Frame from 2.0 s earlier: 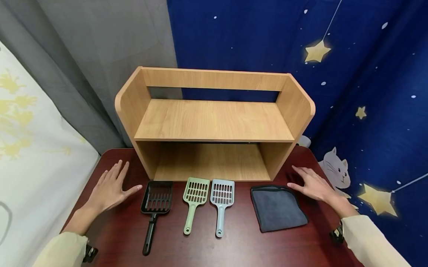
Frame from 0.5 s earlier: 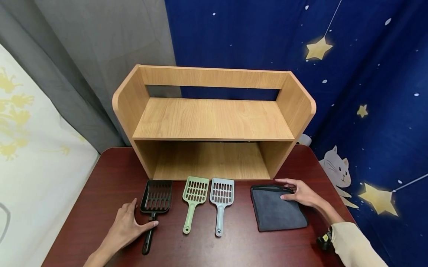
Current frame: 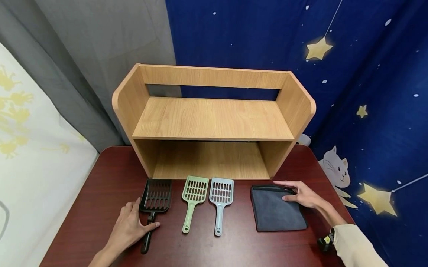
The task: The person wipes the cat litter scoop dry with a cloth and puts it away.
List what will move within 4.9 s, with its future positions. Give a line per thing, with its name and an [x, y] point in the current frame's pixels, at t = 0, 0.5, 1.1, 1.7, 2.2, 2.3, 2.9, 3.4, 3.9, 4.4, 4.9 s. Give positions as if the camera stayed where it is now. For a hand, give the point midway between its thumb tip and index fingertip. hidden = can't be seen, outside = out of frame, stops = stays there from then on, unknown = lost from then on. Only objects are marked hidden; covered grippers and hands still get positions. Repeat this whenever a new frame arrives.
black litter scoop: [154, 203] [155, 202] [157, 203] [158, 200] [170, 193] [174, 192] [204, 190] [205, 191] [208, 188] [208, 186] [201, 187]
dark gray folded cloth: [278, 208] [280, 210] [279, 212] [278, 199] [269, 189] [267, 188] [244, 180] [223, 183] [226, 181] [234, 179] [220, 183]
left hand: [144, 212] [140, 214] [140, 218] [139, 213] [153, 202] [158, 201] [183, 194] [198, 192] [196, 189] [190, 188] [199, 189]
right hand: [275, 191] [278, 193] [279, 196] [281, 187] [273, 179] [271, 177] [242, 172] [212, 177] [224, 175] [229, 169] [206, 179]

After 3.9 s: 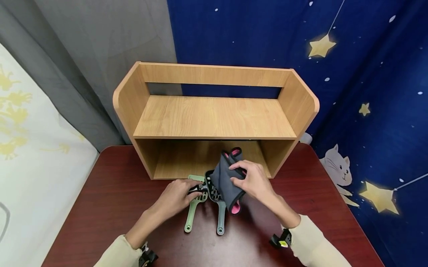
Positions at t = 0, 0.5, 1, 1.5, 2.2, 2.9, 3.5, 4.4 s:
black litter scoop: [210, 187] [210, 186] [203, 187] [209, 186] [207, 187] [218, 197] [222, 195] [224, 196]
dark gray folded cloth: [228, 180] [237, 179] [222, 183] [233, 180] [260, 178] [238, 170] [230, 170] [224, 168]
left hand: [198, 189] [192, 188] [201, 188] [194, 188] [187, 190] [198, 197] [201, 196] [203, 196]
right hand: [227, 175] [231, 168] [208, 178] [233, 173] [265, 167] [241, 167] [236, 172] [229, 167]

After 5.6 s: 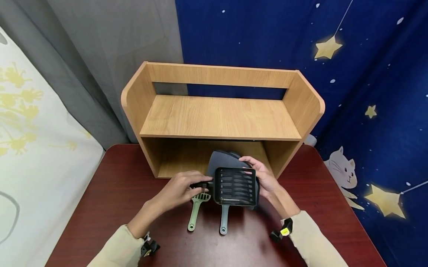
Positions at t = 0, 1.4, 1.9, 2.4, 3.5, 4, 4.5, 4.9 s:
black litter scoop: [227, 186] [219, 182] [213, 178] [214, 173] [216, 173] [224, 166] [217, 174] [209, 156]
dark gray folded cloth: [231, 166] [257, 179] [264, 182] [262, 181] [254, 181] [231, 201] [253, 187] [259, 189]
left hand: [206, 185] [198, 182] [192, 181] [196, 182] [201, 185] [207, 185] [199, 188] [190, 171]
right hand: [238, 166] [258, 165] [268, 170] [263, 174] [248, 177] [222, 197] [253, 180] [261, 182]

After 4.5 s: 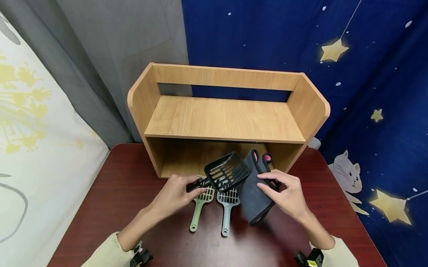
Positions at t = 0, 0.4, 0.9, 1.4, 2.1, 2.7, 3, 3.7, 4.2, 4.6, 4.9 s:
black litter scoop: [220, 175] [213, 157] [191, 116] [190, 108] stops
dark gray folded cloth: [256, 188] [262, 191] [266, 199] [264, 201] [261, 202] [262, 202] [264, 201] [269, 197] [272, 197] [272, 201] [271, 201]
left hand: [202, 188] [193, 172] [176, 131] [175, 118] [181, 113] [183, 111] [180, 112] [173, 124] [182, 163] [185, 183] [188, 190]
right hand: [256, 182] [264, 184] [268, 186] [265, 189] [262, 190] [263, 190] [266, 188] [270, 184] [274, 184] [274, 187] [273, 188]

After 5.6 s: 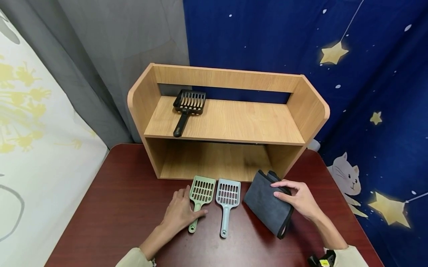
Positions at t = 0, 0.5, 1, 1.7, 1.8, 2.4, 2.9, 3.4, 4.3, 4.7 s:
green litter scoop: [201, 197] [200, 196] [196, 196] [194, 196] [194, 196] [202, 194] [217, 194] [219, 192] [222, 194] [226, 195]
dark gray folded cloth: [269, 204] [269, 205] [271, 206] [269, 206] [268, 205] [264, 196] [246, 192] [236, 191] [240, 191] [247, 192]
left hand: [193, 200] [191, 198] [180, 201] [179, 203] [178, 203] [186, 201] [202, 199] [214, 195] stops
right hand: [270, 190] [270, 192] [272, 192] [270, 192] [270, 192] [264, 184] [236, 182] [221, 184] [224, 185] [232, 188]

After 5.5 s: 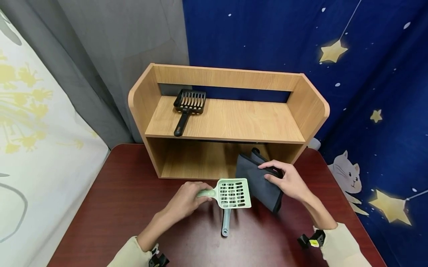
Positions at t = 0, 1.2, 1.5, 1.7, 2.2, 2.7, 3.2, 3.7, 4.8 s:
green litter scoop: [227, 194] [227, 196] [231, 197] [238, 198] [226, 194] [223, 186] [231, 187] [230, 186] [233, 187]
dark gray folded cloth: [260, 181] [253, 178] [245, 174] [229, 172] [254, 180] [262, 180] [247, 177] [244, 176] [231, 170]
left hand: [208, 197] [210, 198] [214, 198] [219, 199] [208, 195] [205, 189] [214, 190] stops
right hand: [257, 173] [253, 174] [246, 174] [235, 174] [255, 174] [266, 169] [254, 168] [254, 169] [243, 169]

